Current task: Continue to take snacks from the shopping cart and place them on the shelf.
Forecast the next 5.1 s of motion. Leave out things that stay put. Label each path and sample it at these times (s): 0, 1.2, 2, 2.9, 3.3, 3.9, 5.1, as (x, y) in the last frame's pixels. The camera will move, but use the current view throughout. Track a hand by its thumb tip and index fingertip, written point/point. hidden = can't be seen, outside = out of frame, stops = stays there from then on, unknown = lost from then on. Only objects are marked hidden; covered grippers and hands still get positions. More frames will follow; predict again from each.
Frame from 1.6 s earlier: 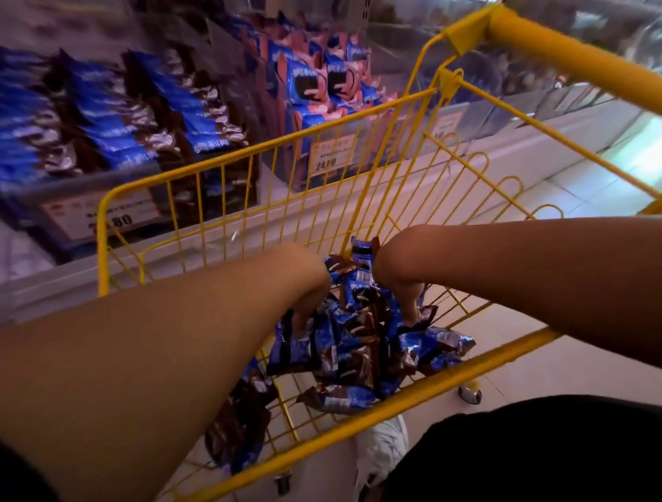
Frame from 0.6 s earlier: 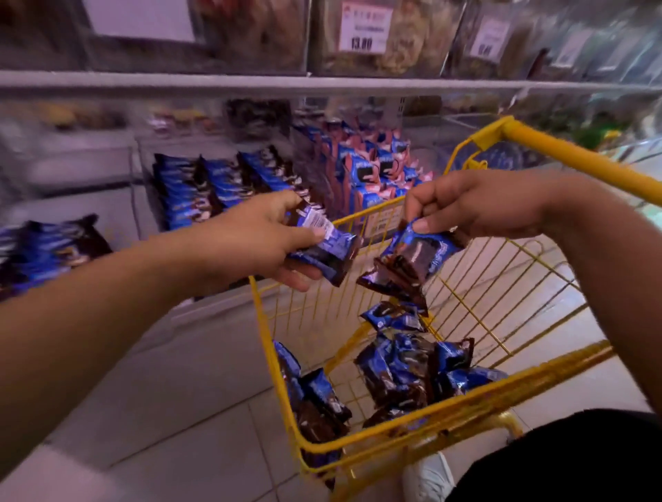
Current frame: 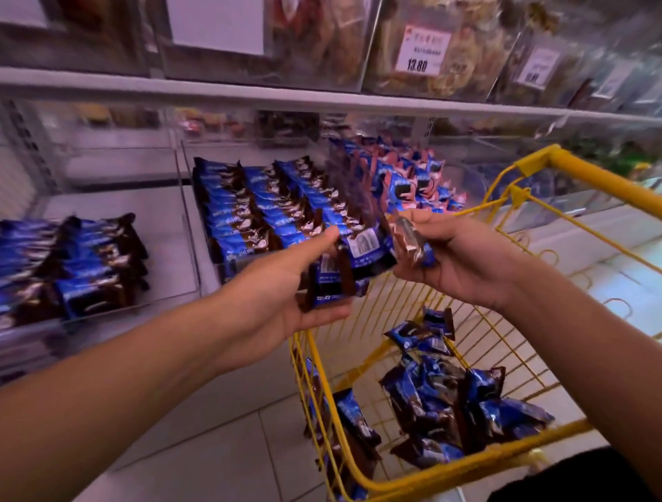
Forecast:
bunch of blue and brown snack packets: (341, 267) (335, 275) (312, 260) (299, 246) (313, 247) (315, 237) (48, 254)
blue and brown snack packet: (408, 240) (397, 285) (401, 238) (361, 265) (364, 264) (365, 246) (68, 281)
left hand: (348, 235)/(359, 251) (357, 318)/(352, 220) (335, 274)/(322, 239) (319, 242)/(314, 213) (306, 235)/(321, 212) (286, 203)/(321, 214) (21, 216)/(24, 243)
right hand: (404, 231)/(385, 221) (369, 259)/(353, 272) (402, 235)/(387, 223) (360, 270)/(338, 245) (355, 269)/(329, 248) (363, 254)/(339, 234) (40, 295)/(41, 261)

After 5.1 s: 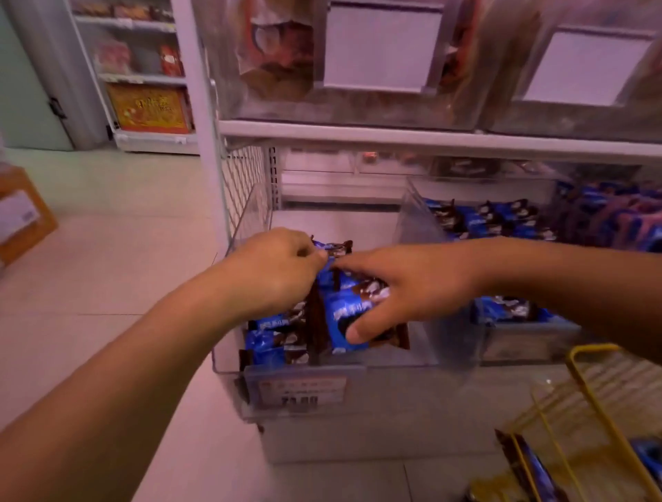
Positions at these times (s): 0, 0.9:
bunch of blue and brown snack packets: (346, 290) (344, 336)
blue and brown snack packet: (357, 319) (343, 365)
left hand: (330, 251)/(321, 273) (330, 352)/(315, 338)
right hand: (347, 332)/(332, 292) (367, 335)/(392, 323)

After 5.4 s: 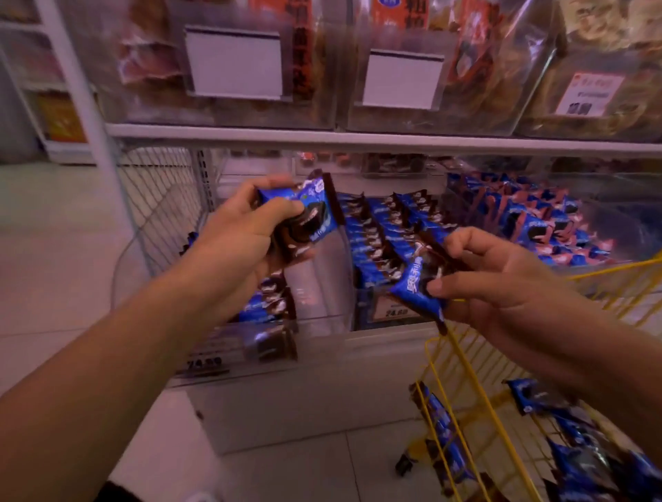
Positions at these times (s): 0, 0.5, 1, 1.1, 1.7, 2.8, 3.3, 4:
blue and brown snack packets: (305, 214) (233, 237) (236, 244) (238, 244) (238, 248) (262, 233) (272, 230) (286, 225)
blue and brown snack packet: (424, 279) (253, 307) (251, 314) (250, 315) (245, 316) (246, 324) stops
left hand: (298, 208)/(296, 187) (237, 235)/(231, 216) (245, 246)/(239, 228) (246, 248)/(241, 229) (247, 254)/(248, 233) (259, 233)/(265, 204) (280, 237)/(277, 214) (288, 290)/(264, 255)
right hand: (437, 298)/(449, 254) (260, 309)/(261, 294) (254, 324)/(265, 318) (254, 329)/(267, 320) (242, 335)/(262, 316) (272, 227)/(270, 211) (251, 221)/(254, 191) (295, 235)/(292, 212)

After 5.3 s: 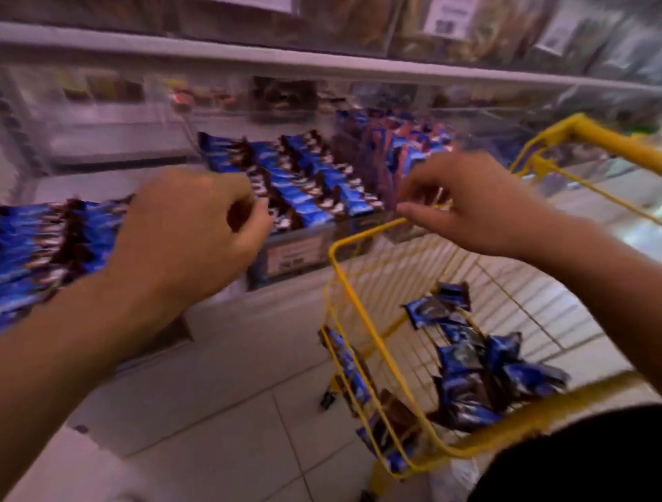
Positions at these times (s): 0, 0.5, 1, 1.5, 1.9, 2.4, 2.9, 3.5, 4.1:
stack of blue and brown snack packets: hidden (440, 376) (435, 399) (456, 303) (446, 204) (353, 243) (344, 242) (341, 246) (275, 215)
blue and brown snack packet: (350, 367) (350, 367) (390, 331) (434, 290) (374, 246) (333, 282) (332, 282) (320, 270) (249, 244)

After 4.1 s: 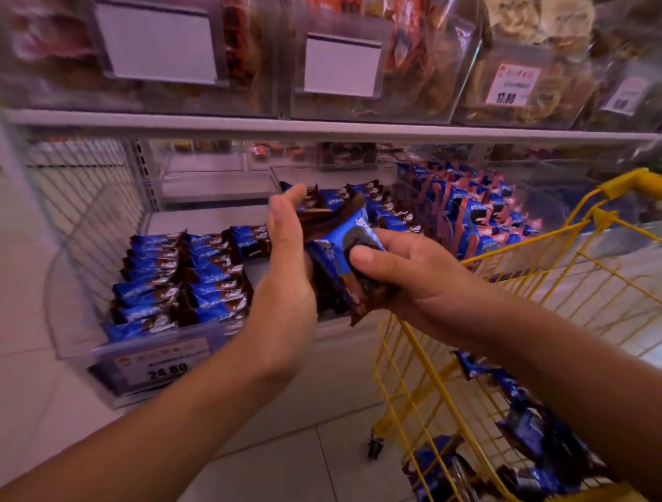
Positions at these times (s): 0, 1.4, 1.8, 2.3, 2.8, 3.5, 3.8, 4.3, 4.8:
stack of blue and brown snack packets: (346, 257) (241, 248) (274, 253) stops
handful of blue and brown snack packets: hidden hidden hidden hidden (559, 426) (556, 399) (542, 349) (509, 254) (438, 334)
blue and brown snack packet: (472, 359) (472, 359) (472, 359) (475, 365) (478, 372) (473, 374) (488, 344) (404, 239) (386, 320)
left hand: (279, 193)/(322, 180) (226, 251)/(196, 253) (468, 332)/(431, 338) (499, 398)/(512, 365) (475, 373)/(481, 364) (511, 385)/(489, 355) (504, 342)/(490, 331) (424, 227)/(424, 240) (465, 279)/(450, 314)
right hand: (348, 255)/(326, 254) (258, 255)/(236, 206) (528, 372)/(520, 350) (594, 451)/(554, 398) (597, 461)/(541, 408) (573, 405)/(553, 397) (560, 356)/(536, 351) (499, 286)/(484, 273) (447, 337)/(433, 324)

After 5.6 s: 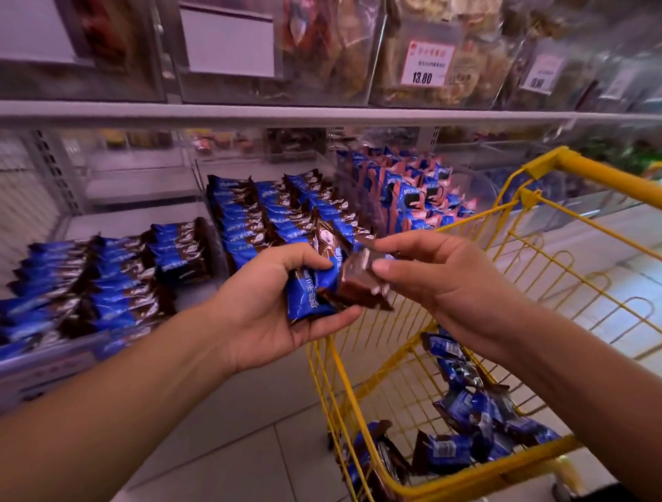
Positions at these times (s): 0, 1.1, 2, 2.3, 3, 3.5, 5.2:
handful of blue and brown snack packets: (336, 277) (319, 283) (141, 275) (143, 235) (183, 276) hidden hidden
blue and brown snack packet: (308, 295) (294, 305) (96, 280) (110, 241) hidden hidden hidden
blue and brown snack packet: hidden hidden (424, 329) (424, 329) (424, 329) (424, 329) (461, 355)
left hand: (333, 276)/(362, 273) (343, 273)/(358, 274) (149, 250)/(184, 257) (75, 190)/(86, 213) (121, 323)/(148, 288) (196, 238)/(170, 255) (396, 365)/(396, 360)
right hand: (382, 270)/(371, 250) (358, 300)/(356, 223) (153, 311)/(97, 247) (158, 263)/(149, 231) (191, 304)/(172, 250) (227, 240)/(233, 223) (468, 353)/(467, 354)

